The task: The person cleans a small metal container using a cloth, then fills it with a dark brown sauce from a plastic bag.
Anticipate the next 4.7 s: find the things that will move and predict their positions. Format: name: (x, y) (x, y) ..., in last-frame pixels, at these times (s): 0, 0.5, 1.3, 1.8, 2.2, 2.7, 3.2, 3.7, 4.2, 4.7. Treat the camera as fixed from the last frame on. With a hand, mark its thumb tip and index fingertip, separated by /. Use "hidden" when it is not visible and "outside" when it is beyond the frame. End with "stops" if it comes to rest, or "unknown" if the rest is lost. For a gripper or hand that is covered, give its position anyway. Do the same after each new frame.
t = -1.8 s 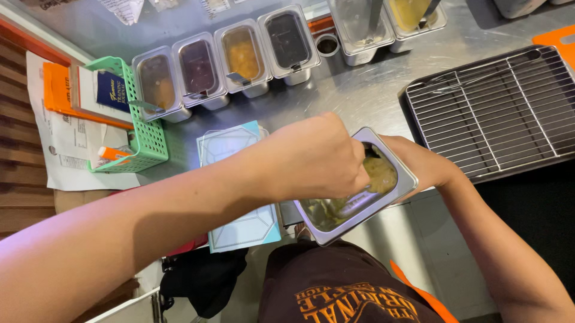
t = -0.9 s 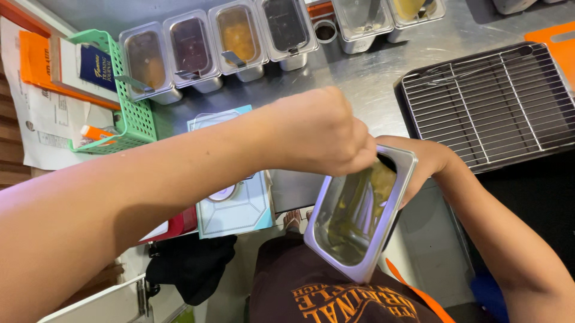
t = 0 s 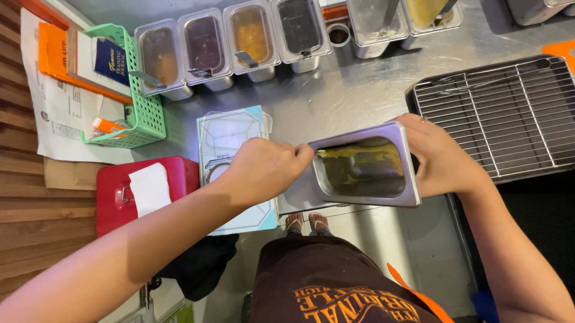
small rectangular steel container: (362, 167) (360, 162) (353, 165) (344, 163) (342, 163) (342, 168) (332, 168) (340, 169) (334, 173) (330, 152)
metal spreading spatula: (322, 153) (318, 167) (316, 168) (331, 192) (310, 154) (301, 148) (317, 185) (340, 189) (342, 191) (345, 172)
left hand: (290, 164)/(294, 150) (286, 180)/(292, 169) (304, 177)/(301, 177) (319, 199)/(317, 202) (286, 169)/(288, 161) (273, 160)/(278, 153) (301, 188)/(300, 191) (320, 211)/(319, 208) (325, 204)/(323, 204) (338, 209)/(339, 204)
right hand: (387, 181)/(377, 137) (382, 184)/(376, 132) (364, 186)/(370, 151) (345, 185)/(360, 158) (343, 190)/(359, 147) (354, 190)/(358, 153) (328, 197)/(357, 159) (331, 195)/(359, 166) (324, 204)/(360, 171) (333, 179)/(367, 162)

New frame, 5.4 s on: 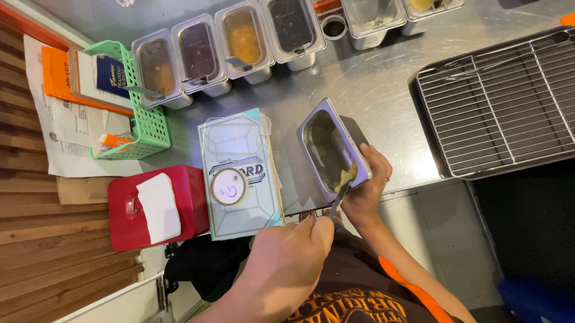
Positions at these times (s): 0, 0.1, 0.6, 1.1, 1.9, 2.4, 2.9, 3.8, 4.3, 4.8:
small rectangular steel container: (334, 150) (334, 150) (338, 150) (336, 160) (340, 175) (340, 178) (336, 185) (341, 177) (336, 172) (331, 173)
metal spreading spatula: (340, 198) (336, 199) (325, 180) (308, 151) (330, 180) (342, 185) (329, 189) (304, 169) (308, 175) (302, 168)
left hand: (314, 245)/(316, 239) (309, 249)/(310, 242) (306, 213)/(300, 206) (287, 184)/(293, 168) (305, 204)/(309, 196) (317, 206)/(319, 203) (305, 208)/(306, 203) (276, 198)/(287, 178) (283, 197)/(294, 181) (282, 181)/(280, 173)
right hand: (333, 172)/(361, 155) (333, 172)/(356, 155) (327, 176)/(366, 151) (324, 194)/(368, 155) (328, 216)/(371, 161) (336, 198)/(371, 161) (333, 209)/(361, 173) (332, 200)/(370, 162) (325, 206)/(369, 161) (335, 204)/(356, 152)

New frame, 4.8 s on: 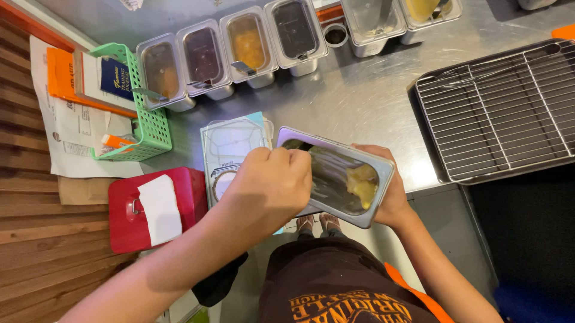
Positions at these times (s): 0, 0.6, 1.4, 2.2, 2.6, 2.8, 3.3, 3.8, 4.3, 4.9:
small rectangular steel container: (334, 176) (342, 171) (338, 153) (341, 157) (339, 171) (337, 170) (333, 170) (328, 166) (326, 158) (322, 159)
metal spreading spatula: (308, 169) (302, 162) (333, 195) (322, 180) (308, 180) (317, 188) (305, 183) (300, 190) (303, 180) (296, 183)
crumpled white tissue: hidden hidden hidden hidden (361, 203) (359, 202) (356, 200) (351, 193) (352, 183) (351, 185)
left hand: (288, 183)/(287, 174) (273, 161)/(284, 155) (316, 226)/(316, 218) (309, 203)/(314, 190) (294, 209)/(296, 190) (303, 219)/(305, 200) (289, 217)/(292, 195) (285, 222)/(285, 200) (290, 204)/(292, 187) (281, 217)/(283, 198)
right hand: (338, 206)/(359, 155) (339, 198)/(371, 154) (340, 173)/(368, 158) (364, 159)/(363, 161) (348, 199)/(348, 189) (346, 200)/(345, 192) (341, 196)/(340, 190) (337, 191)/(334, 183) (337, 182)/(332, 172) (335, 183)/(330, 175)

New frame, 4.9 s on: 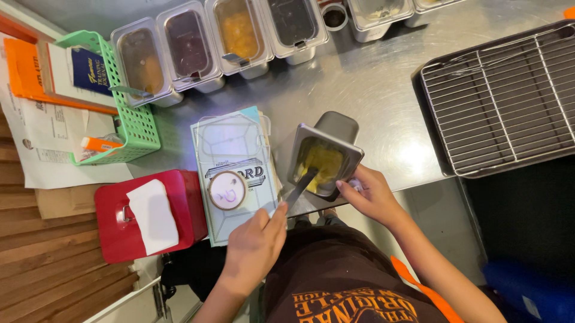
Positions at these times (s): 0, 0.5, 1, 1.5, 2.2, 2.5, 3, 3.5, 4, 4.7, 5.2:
metal spreading spatula: (299, 188) (304, 178) (321, 185) (308, 196) (312, 196) (316, 176) (304, 193) (319, 187) (316, 188) (311, 178) (304, 173)
left hand: (284, 224)/(286, 204) (292, 215)/(293, 195) (314, 226)/(312, 205) (296, 232)/(297, 211) (299, 239)/(300, 216) (303, 214)/(304, 192) (289, 234)/(289, 213) (305, 231)/(307, 209) (295, 230)/(304, 208) (297, 220)/(299, 198) (290, 208)/(293, 189)

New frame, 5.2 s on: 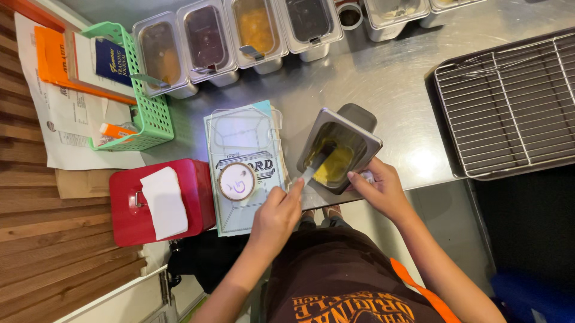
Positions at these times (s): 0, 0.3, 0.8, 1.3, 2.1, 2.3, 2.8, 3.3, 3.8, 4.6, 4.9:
metal spreading spatula: (314, 166) (309, 173) (300, 182) (322, 176) (311, 161) (315, 160) (326, 175) (314, 185) (315, 188) (335, 171) (329, 174)
left hand: (298, 201)/(302, 181) (290, 212)/(295, 190) (282, 228)/(284, 202) (312, 215)/(312, 193) (301, 198)/(301, 175) (306, 194)/(305, 175) (311, 218)/(314, 193) (296, 229)/(297, 205) (296, 232)/(299, 208) (321, 212)/(322, 190) (309, 212)/(316, 191)

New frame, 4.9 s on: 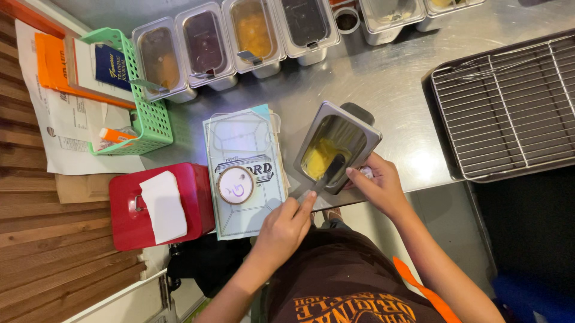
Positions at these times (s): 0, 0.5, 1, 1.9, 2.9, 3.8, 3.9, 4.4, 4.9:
small rectangular steel container: (338, 147) (337, 147) (331, 147) (333, 147) (339, 150) (341, 149) (340, 149) (342, 147) (352, 141)
metal spreading spatula: (327, 177) (313, 164) (295, 185) (310, 158) (315, 164) (318, 179) (320, 168) (317, 196) (335, 163)
crumpled white tissue: (366, 172) (364, 173) (358, 173) (362, 171) (370, 174) (371, 174) (371, 174) (371, 172) (382, 164)
left hand: (307, 216)/(314, 194) (290, 204)/(300, 180) (275, 231)/(279, 203) (297, 190)/(299, 170) (311, 193)/(307, 176) (300, 220)/(303, 196) (309, 202)/(311, 180) (297, 239)/(298, 214) (331, 181)/(323, 179)
right hand: (350, 170)/(345, 163) (347, 170)/(343, 160) (342, 170)/(337, 158) (346, 168)/(340, 157) (354, 171)/(349, 165) (354, 172)/(349, 164) (353, 172)/(349, 165) (356, 170)/(351, 162) (366, 159)/(363, 155)

